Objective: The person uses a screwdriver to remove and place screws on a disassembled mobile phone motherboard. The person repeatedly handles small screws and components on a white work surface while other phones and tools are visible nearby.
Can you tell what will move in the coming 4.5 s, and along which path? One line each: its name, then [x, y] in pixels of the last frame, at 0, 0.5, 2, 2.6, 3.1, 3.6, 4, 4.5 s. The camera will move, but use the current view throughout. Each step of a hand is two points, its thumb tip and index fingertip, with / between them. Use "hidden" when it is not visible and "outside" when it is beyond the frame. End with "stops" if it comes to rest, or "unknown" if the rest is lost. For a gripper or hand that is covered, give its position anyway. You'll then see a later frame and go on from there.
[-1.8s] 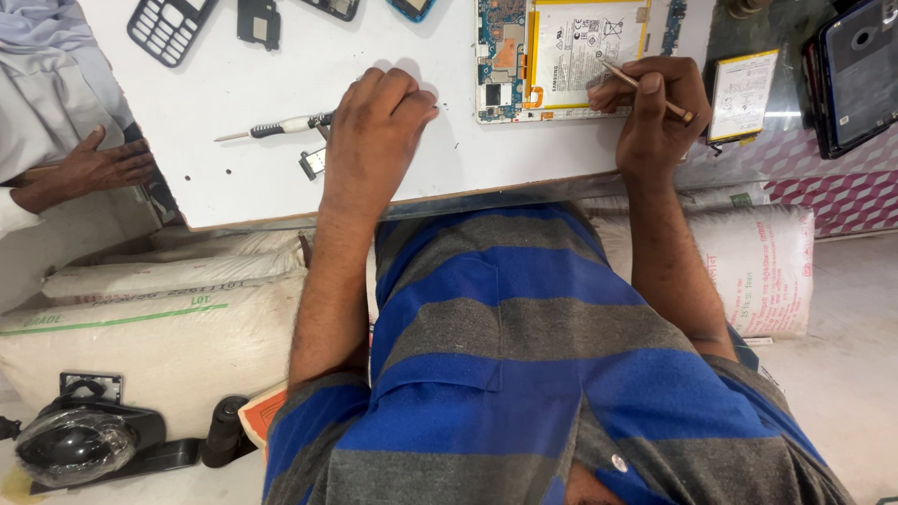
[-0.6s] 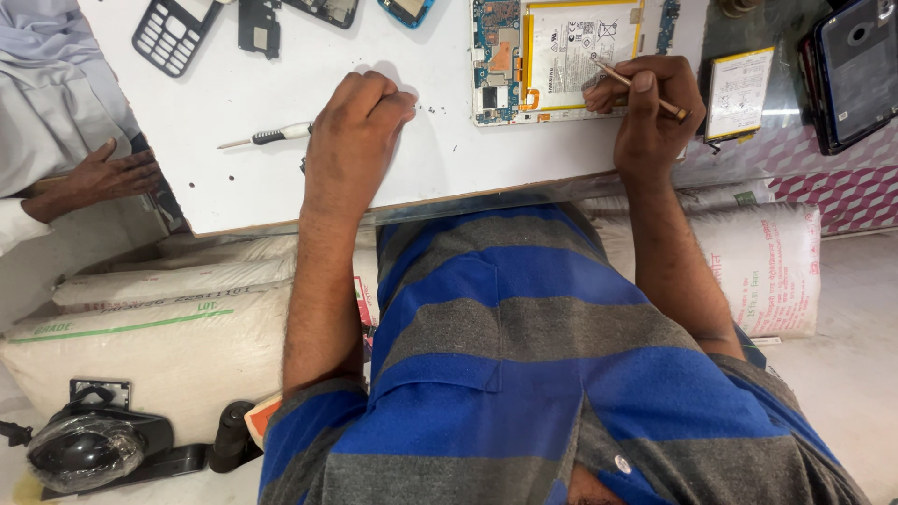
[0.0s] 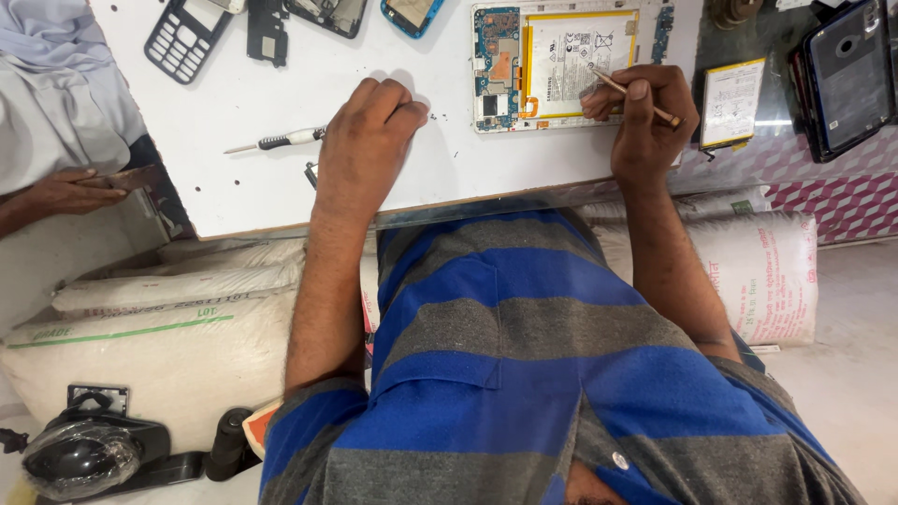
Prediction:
gold precision screwdriver: [636, 97] [524, 134] [487, 118] stops
left hand: [421, 121]/[419, 115] [418, 120]/[413, 109] [426, 117]/[426, 100] [420, 117]/[416, 110] [421, 116]/[413, 103] [418, 111]/[410, 96] [418, 120]/[410, 112] [411, 122]/[409, 118]
right hand: [641, 83]/[622, 81] [505, 138]/[509, 131] [476, 124]/[481, 114] [477, 120]/[482, 107] stops

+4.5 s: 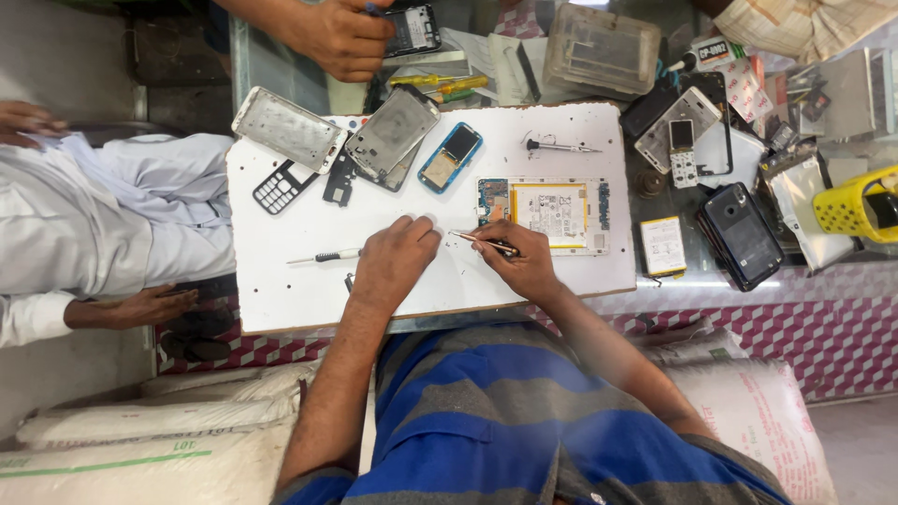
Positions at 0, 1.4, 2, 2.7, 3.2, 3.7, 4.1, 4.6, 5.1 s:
gold precision screwdriver: [484, 241] [548, 228] [535, 233] [532, 220] stops
left hand: [431, 248]/[430, 244] [470, 225]/[457, 219] [472, 225]/[466, 217] [478, 231]/[468, 224] [483, 233]/[470, 226] [476, 228]/[462, 220] [475, 228]/[462, 219] [471, 226]/[460, 216] [444, 222]/[440, 211]
right hand: [476, 246]/[479, 238] [541, 231]/[542, 227] [535, 232]/[553, 213] [525, 223]/[558, 191] [521, 224]/[554, 189] [521, 224]/[552, 194] stops

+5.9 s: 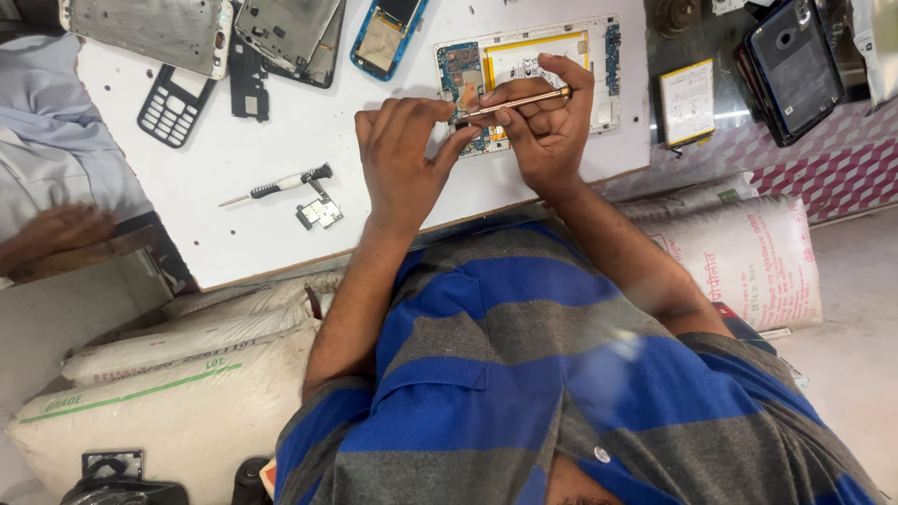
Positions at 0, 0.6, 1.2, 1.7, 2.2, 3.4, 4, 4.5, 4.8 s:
left hand: [477, 133]/[448, 112] [470, 126]/[454, 112] [466, 124]/[459, 111] [471, 128]/[463, 121] [465, 132]/[457, 122] [474, 139]/[455, 120] [469, 138]/[461, 135] [479, 148]/[454, 120] [468, 146]/[459, 119]

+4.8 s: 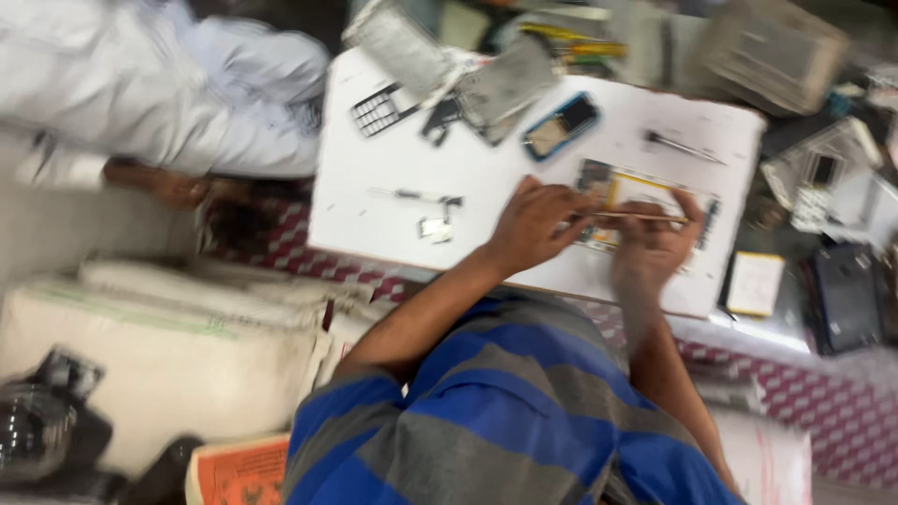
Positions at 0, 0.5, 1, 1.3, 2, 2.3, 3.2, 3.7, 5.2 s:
gold precision screwdriver: [638, 217] [642, 216] [632, 218] [642, 219] [647, 221] [658, 224] [772, 216] [766, 212] [754, 202]
left hand: [588, 223]/[592, 201] [590, 220]/[591, 203] [585, 226]/[588, 217] [604, 226]/[601, 210] [598, 220]/[598, 217] [602, 230]/[605, 207] stops
right hand: [630, 217]/[678, 192] [630, 217]/[677, 195] [611, 218]/[655, 199] [626, 222]/[673, 193] [629, 226]/[674, 196] [645, 228]/[694, 202] [757, 214]/[822, 207] [755, 212]/[811, 200] [735, 202]/[789, 185]

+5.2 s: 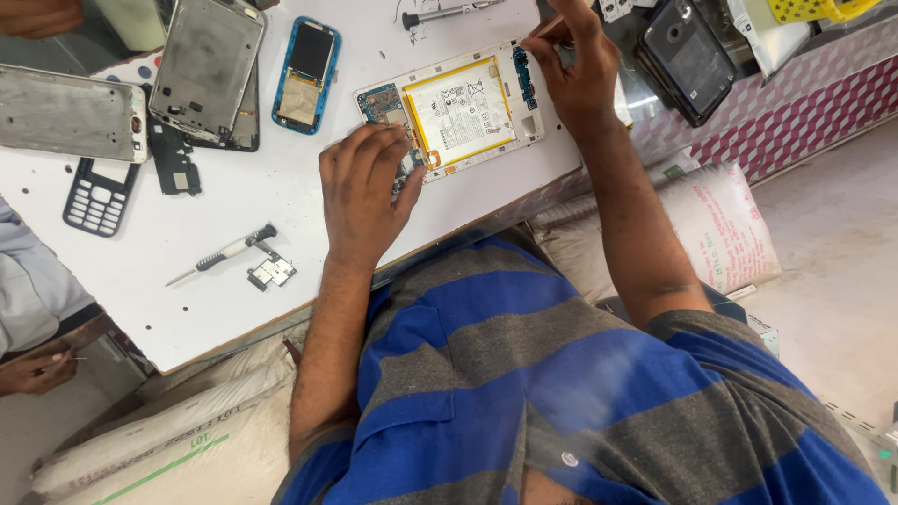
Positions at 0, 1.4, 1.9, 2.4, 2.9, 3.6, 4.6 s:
right hand: [528, 40]/outside [526, 39]/[559, 1] [543, 36]/[558, 3] [533, 33]/outside [533, 36]/outside [531, 34]/outside [542, 45]/[556, 37]

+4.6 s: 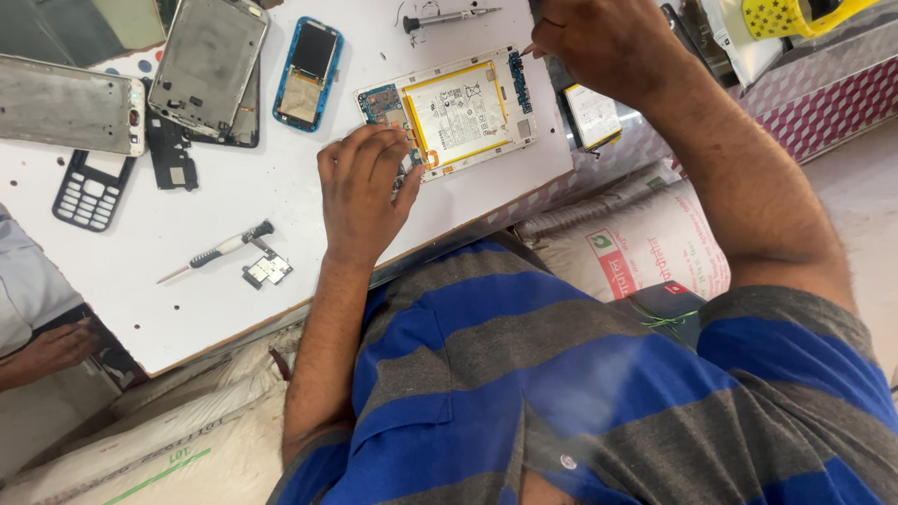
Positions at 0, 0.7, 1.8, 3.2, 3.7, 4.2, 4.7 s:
gold precision screwdriver: [529, 50] [525, 54] hidden [568, 84] [537, 121] [421, 171] [386, 183]
left hand: [421, 170]/[404, 144] [420, 172]/[404, 146] [415, 182]/[403, 162] [416, 195]/[405, 175] [384, 177]/[373, 160] [313, 197]/[300, 193] [331, 194]/[319, 187]
right hand: [539, 52]/[551, 45] [528, 57]/[547, 45] [527, 64]/[542, 72] [563, 99]/[531, 80] [555, 126]/[533, 129] [420, 169]/[422, 143] [390, 183]/[391, 167]

